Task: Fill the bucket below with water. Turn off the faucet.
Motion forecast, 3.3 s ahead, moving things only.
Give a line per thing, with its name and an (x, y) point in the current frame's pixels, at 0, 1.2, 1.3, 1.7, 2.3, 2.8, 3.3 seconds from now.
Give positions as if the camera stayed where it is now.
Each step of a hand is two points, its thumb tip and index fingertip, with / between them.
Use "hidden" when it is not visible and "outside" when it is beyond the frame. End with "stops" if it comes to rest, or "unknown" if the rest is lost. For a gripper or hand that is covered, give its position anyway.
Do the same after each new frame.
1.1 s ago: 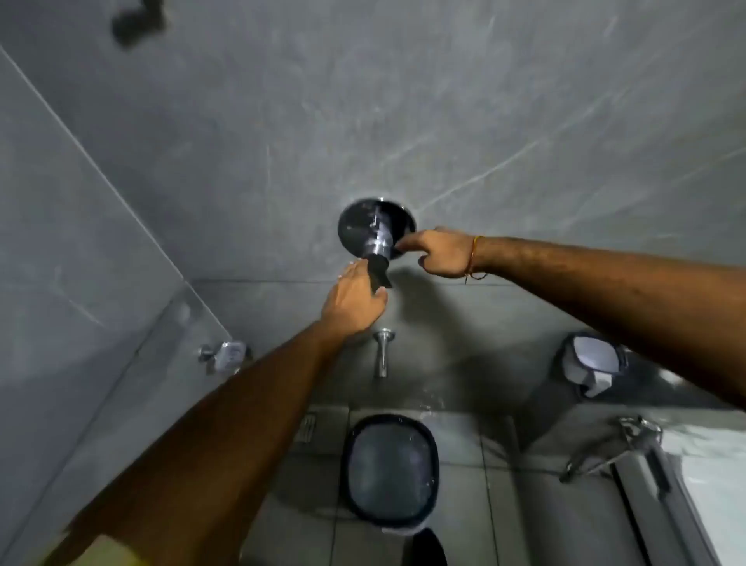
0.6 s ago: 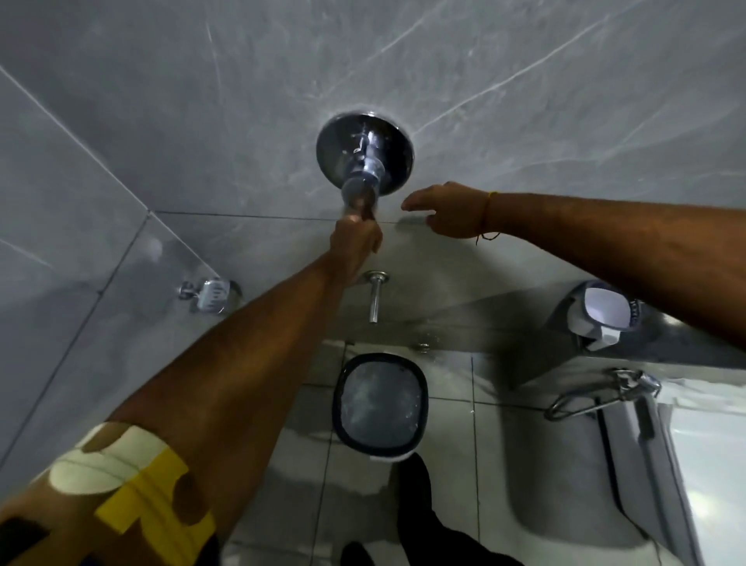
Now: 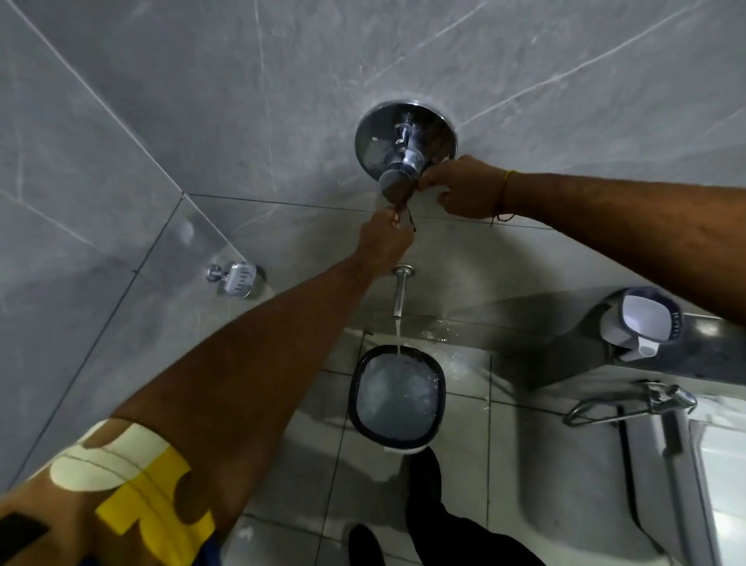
left hand: (405, 235)/(402, 228) (400, 254)/(390, 203) (401, 255)/(390, 202) (401, 259)/(387, 203) (403, 254)/(389, 202) (403, 261)/(388, 201) (368, 275)/(354, 219)
right hand: (449, 199)/(425, 187) (434, 200)/(410, 160) (427, 203)/(410, 159) (422, 213)/(409, 159) (427, 201)/(411, 162) (397, 150)/(396, 139) (392, 144)/(402, 134)

